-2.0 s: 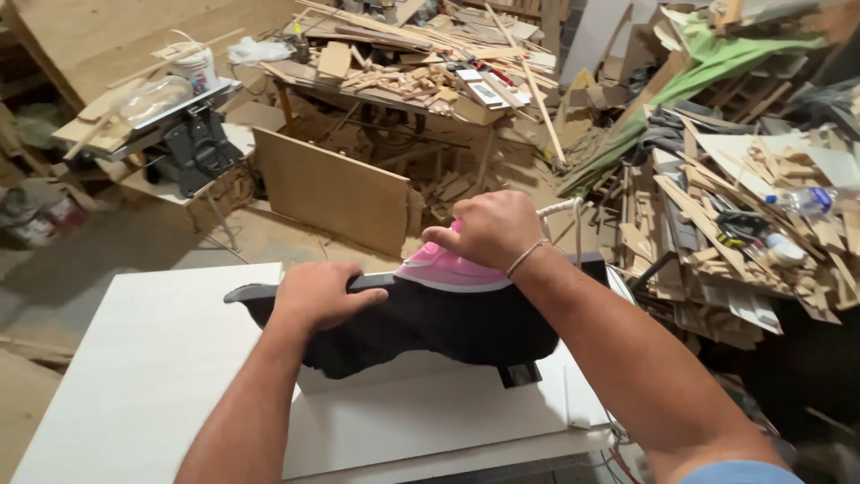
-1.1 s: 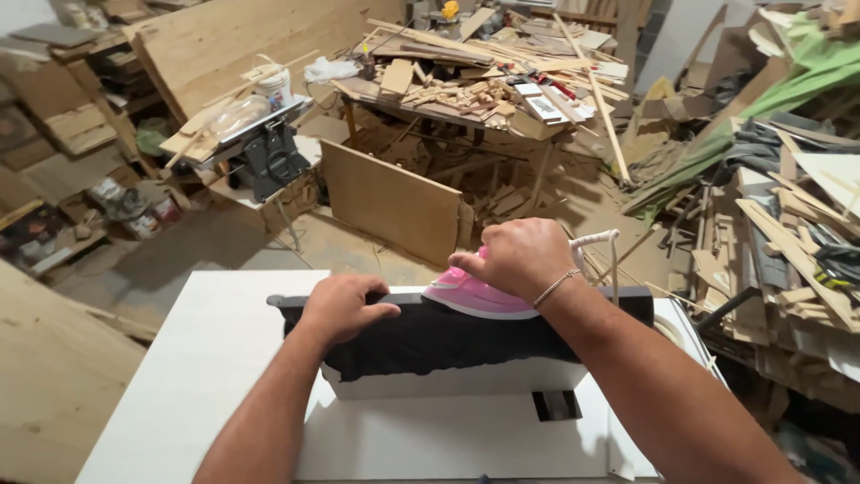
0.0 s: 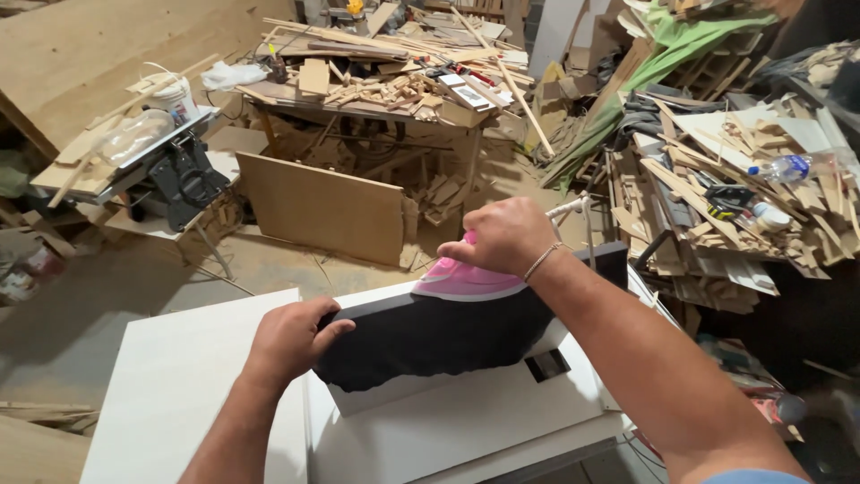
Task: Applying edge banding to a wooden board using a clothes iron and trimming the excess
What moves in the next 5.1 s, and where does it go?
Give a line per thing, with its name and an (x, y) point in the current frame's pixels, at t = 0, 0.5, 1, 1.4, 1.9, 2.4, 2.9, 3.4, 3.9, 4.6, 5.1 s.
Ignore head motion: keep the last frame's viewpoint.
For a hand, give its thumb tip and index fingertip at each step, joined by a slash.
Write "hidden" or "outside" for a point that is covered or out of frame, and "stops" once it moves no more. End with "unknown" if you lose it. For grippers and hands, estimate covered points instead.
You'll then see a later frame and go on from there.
pink clothes iron: (473, 272) (457, 282) (453, 284) (451, 283) (433, 290) (429, 290) (418, 295) (371, 306) (427, 294) (389, 300) (344, 312)
black cloth: (464, 331) (456, 340) (459, 340) (457, 342) (458, 346) (460, 338) (455, 342) (440, 346) (457, 339) (452, 340) (434, 352)
left hand: (347, 323)/(335, 316) (347, 332)/(352, 319) (337, 331)/(334, 329) (325, 334)/(318, 330) (333, 338)/(316, 309) (355, 348)/(341, 342) (354, 342)/(339, 359) (353, 347)/(336, 364) (353, 344)/(336, 360) stops
right hand: (443, 251)/(478, 241) (426, 263)/(461, 250) (424, 264)/(458, 249) (423, 264)/(454, 249) (402, 270)/(436, 253) (402, 269)/(438, 254) (385, 273)/(424, 260) (334, 286)/(377, 269) (398, 276)/(436, 262) (356, 283)/(397, 267) (305, 294)/(350, 276)

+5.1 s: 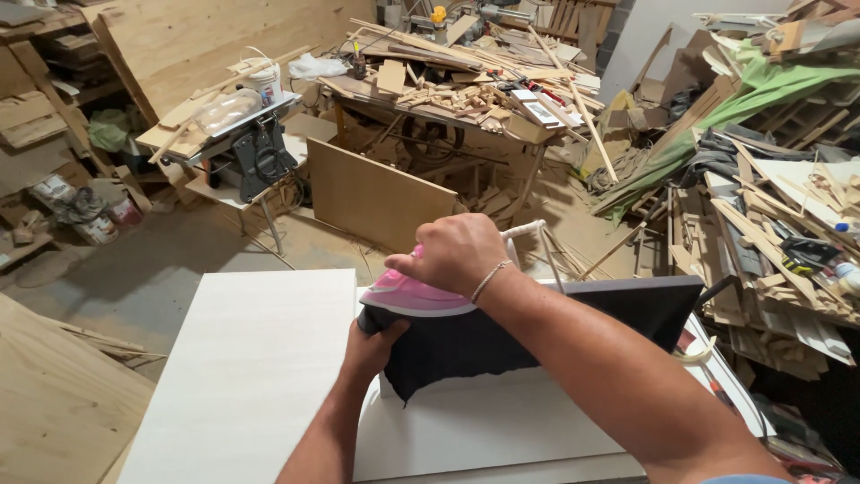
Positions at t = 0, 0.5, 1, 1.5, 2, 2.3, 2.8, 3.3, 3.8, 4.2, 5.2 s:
pink clothes iron: (422, 288) (397, 289) stops
black cloth: (492, 344) (471, 343) (467, 348) stops
left hand: (414, 319)/(396, 334) (413, 319)/(403, 324) stops
right hand: (392, 263)/(430, 256) (362, 266)/(404, 255) stops

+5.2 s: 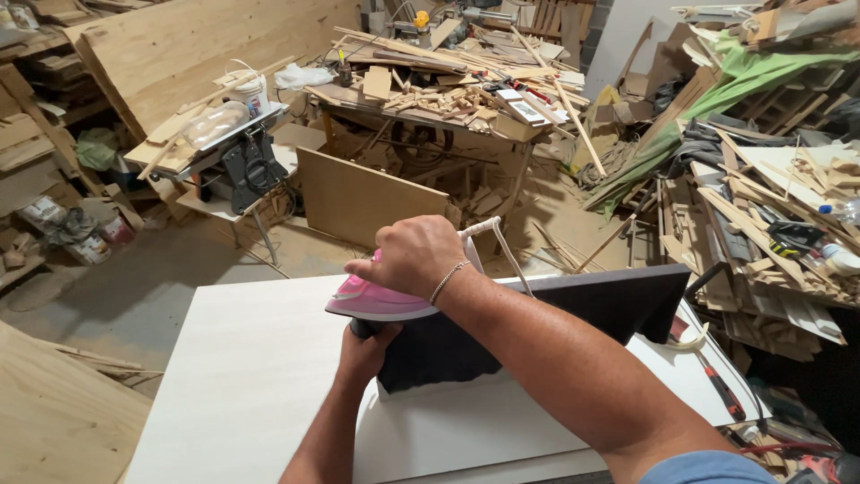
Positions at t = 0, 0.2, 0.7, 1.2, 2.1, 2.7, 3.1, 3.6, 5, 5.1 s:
pink clothes iron: (386, 292) (386, 291) (386, 291) (386, 291) (385, 291) (385, 292) (385, 292) (385, 293) (558, 272) (547, 272)
black cloth: (460, 350) (460, 348) (459, 351) (459, 347) (459, 347) (459, 348) (459, 348) (459, 348) (508, 328) (509, 330)
right hand: (350, 271)/(392, 259) (350, 271)/(393, 257) (350, 271)/(393, 256) (349, 271)/(393, 256) (349, 270)/(392, 256) (350, 271)/(392, 257) (351, 271)/(392, 257) (349, 271)/(392, 258) (530, 248)/(567, 243) (521, 251)/(555, 242)

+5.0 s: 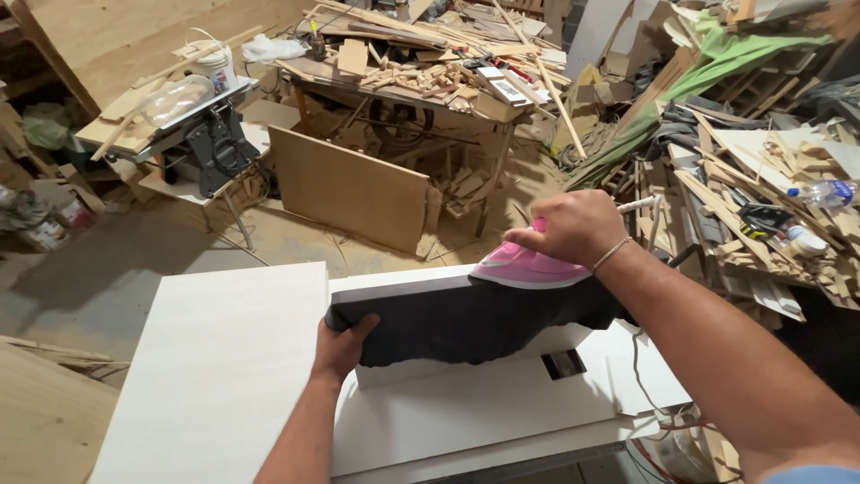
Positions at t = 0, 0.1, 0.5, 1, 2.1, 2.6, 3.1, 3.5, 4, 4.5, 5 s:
pink clothes iron: (537, 261) (526, 261) (467, 271) (499, 269) (457, 272) stops
left hand: (382, 312)/(367, 329) (385, 312)/(368, 329) (386, 316)/(368, 329) (384, 313)/(368, 332) (380, 319)/(368, 313) (376, 300)/(371, 286) (374, 302)/(377, 294) (368, 303)/(372, 297) (350, 305)/(352, 301) (348, 307)/(351, 301) (363, 323)/(336, 281)
right hand: (509, 236)/(547, 231) (500, 240)/(535, 230) (442, 247)/(478, 239) (473, 250)/(508, 245) (433, 250)/(469, 241) stops

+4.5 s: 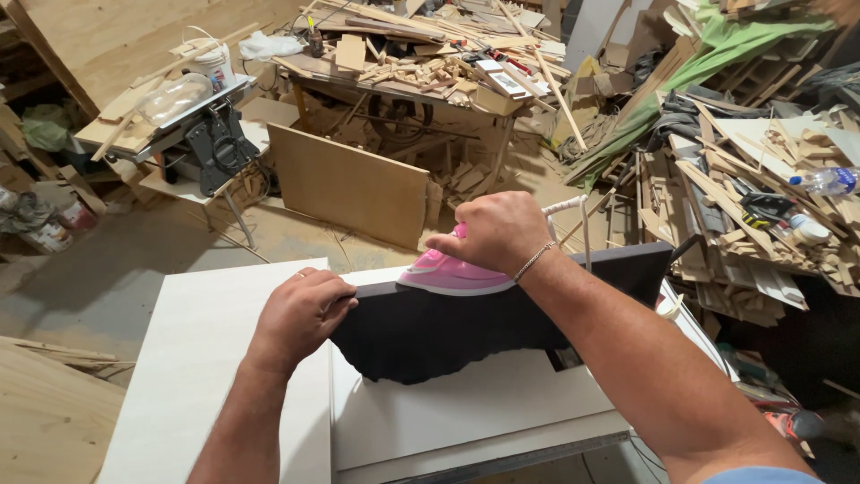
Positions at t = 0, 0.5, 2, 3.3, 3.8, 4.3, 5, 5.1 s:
pink clothes iron: (460, 266) (459, 266) (365, 278) stops
black cloth: (489, 321) (486, 321) (444, 330) stops
left hand: (350, 302)/(353, 296) (366, 318)/(338, 277) (378, 323)/(373, 324) stops
right hand: (434, 243)/(470, 234) (433, 242)/(469, 232) (326, 257)/(372, 243) stops

